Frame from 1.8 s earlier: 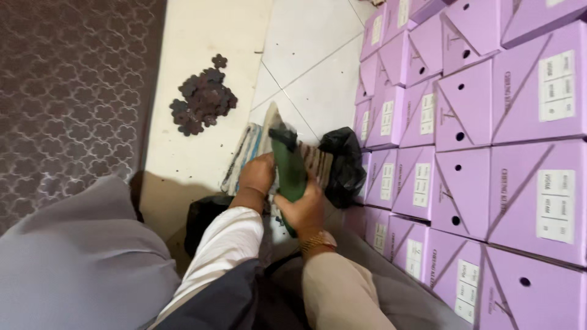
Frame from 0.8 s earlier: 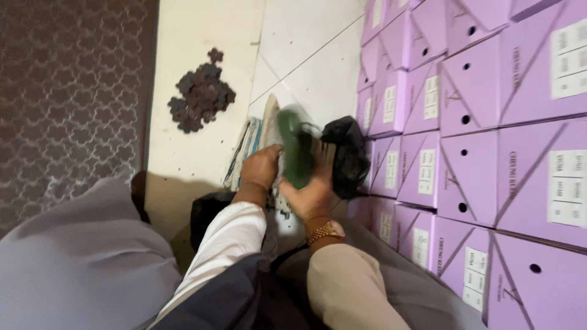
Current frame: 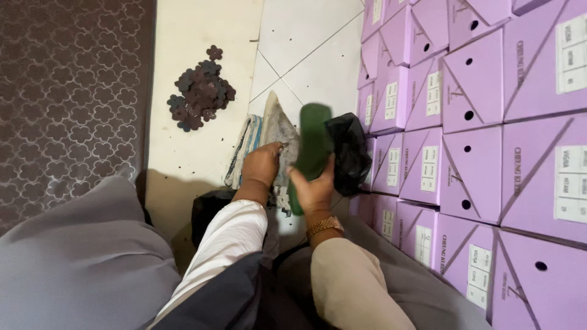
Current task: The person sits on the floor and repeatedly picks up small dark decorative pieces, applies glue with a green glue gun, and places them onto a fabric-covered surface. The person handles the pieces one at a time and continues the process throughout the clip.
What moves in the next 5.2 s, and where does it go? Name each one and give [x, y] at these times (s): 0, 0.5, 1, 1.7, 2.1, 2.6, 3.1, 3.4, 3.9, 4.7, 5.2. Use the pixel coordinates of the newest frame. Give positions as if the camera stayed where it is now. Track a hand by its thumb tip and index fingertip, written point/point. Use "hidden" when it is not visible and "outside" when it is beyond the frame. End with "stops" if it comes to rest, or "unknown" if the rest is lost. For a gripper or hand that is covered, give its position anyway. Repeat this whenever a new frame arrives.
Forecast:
green plastic shoe last: [312, 151] [293, 161] [300, 160] [307, 163] [315, 165] stops
thin metal hole punch: [283, 145] hidden hidden [273, 153] [277, 154] [281, 156] [284, 142] [282, 139] [301, 159] [269, 187] [268, 159]
dark brown flower cutout: hidden hidden hidden [275, 150] [272, 147] [274, 152] [275, 132] [275, 129] [246, 119] [229, 115] [236, 124]
left hand: [274, 153]/[280, 146] [275, 151]/[279, 147] [275, 151]/[281, 145] [272, 159]/[272, 144] [270, 156]/[273, 151] [271, 159]/[267, 148] [271, 135]/[268, 130] [271, 133]/[268, 128] [248, 116]/[244, 108] [216, 114]/[207, 107] [220, 210]/[215, 212]
right hand: [289, 167]/[316, 147] [282, 178]/[307, 152] [286, 177]/[305, 158] [296, 168]/[332, 152] [274, 156]/[273, 149] [284, 157]/[283, 152] [283, 147]/[288, 144] [284, 138]/[279, 148] [308, 146]/[298, 150] [276, 174]/[265, 174] [269, 163]/[264, 160]

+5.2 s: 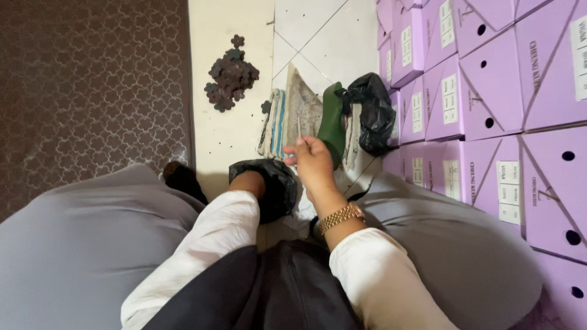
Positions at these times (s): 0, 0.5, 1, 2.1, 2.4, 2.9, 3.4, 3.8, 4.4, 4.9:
thin metal hole punch: [299, 136] [328, 163] [303, 178] [278, 153] [275, 152] [296, 146] [312, 125] [325, 109] [306, 104] [308, 109]
dark brown flower cutout: hidden hidden hidden hidden hidden hidden [285, 105] [299, 102] [300, 92] [302, 96]
left hand: [265, 194]/[260, 196] [269, 128]/[270, 118] [270, 130]/[274, 122] [289, 191]/[285, 191] [290, 183]/[286, 184] [285, 180]/[283, 180] [282, 98]/[297, 97] [295, 104]/[307, 91] [295, 97]/[298, 91] [297, 96]/[299, 92]
right hand: [300, 139]/[296, 138] [331, 171]/[321, 166] [306, 185]/[298, 184] [275, 162]/[272, 162] [273, 161]/[270, 161] [292, 156]/[292, 152] [326, 101]/[325, 103] [307, 107]/[311, 101] [310, 114]/[311, 103] [310, 116]/[310, 106]

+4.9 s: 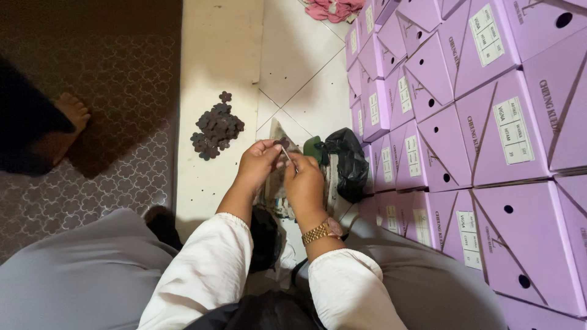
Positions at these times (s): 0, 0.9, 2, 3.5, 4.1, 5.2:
thin metal hole punch: [289, 158] [292, 167] [295, 184] stops
dark brown flower cutout: [283, 146] [279, 167] [284, 183] stops
left hand: [279, 146]/[280, 142] [278, 167]/[280, 165] [283, 192]/[276, 180] [284, 190]/[281, 177] [285, 190]/[282, 178] [277, 181]/[277, 183]
right hand: [291, 163]/[290, 155] [296, 169]/[299, 164] [299, 189]/[300, 183] stops

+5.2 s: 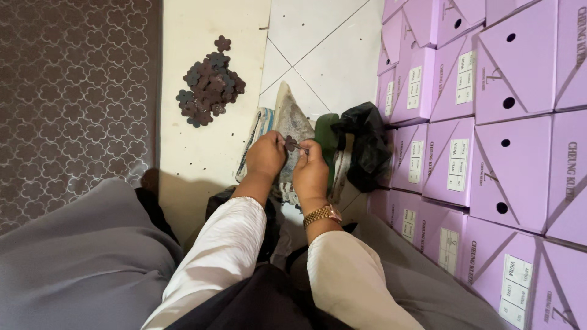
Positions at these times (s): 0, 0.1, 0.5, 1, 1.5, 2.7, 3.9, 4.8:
left hand: [281, 140]/[279, 142] [279, 139]/[278, 140] [285, 146]/[284, 142] [280, 143]/[278, 139] [282, 147]/[281, 137] [285, 145]/[284, 128] [283, 148]/[279, 130] [291, 147]/[293, 140]

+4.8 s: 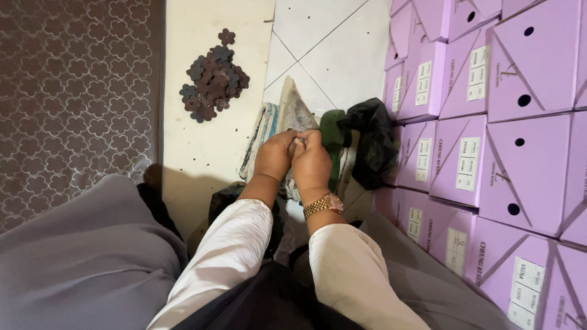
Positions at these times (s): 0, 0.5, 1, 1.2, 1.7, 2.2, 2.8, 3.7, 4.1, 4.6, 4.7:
right hand: [297, 140]/[303, 135] [301, 129]/[324, 108] [306, 162]/[341, 150] [306, 163]/[340, 153] [304, 162]/[344, 153] [302, 164]/[343, 153] [301, 163]/[344, 153] stops

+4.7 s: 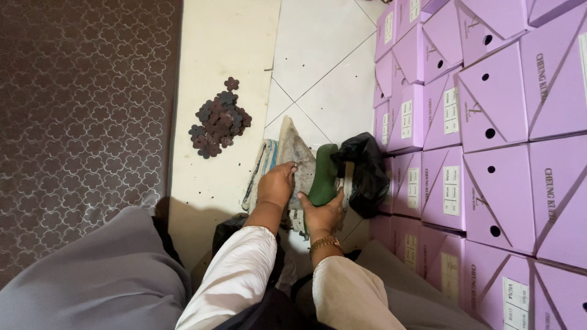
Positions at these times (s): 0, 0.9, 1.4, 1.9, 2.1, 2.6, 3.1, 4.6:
green plastic shoe last: [323, 178] [337, 172] [314, 178] [310, 176] [315, 169] [311, 176] [335, 163] [315, 171]
right hand: [298, 196]/[342, 187] [313, 189]/[332, 175] [300, 203]/[325, 174] [298, 198]/[319, 177] [298, 192]/[323, 171] [297, 202]/[319, 180] [301, 186]/[325, 168] [300, 194]/[327, 171]

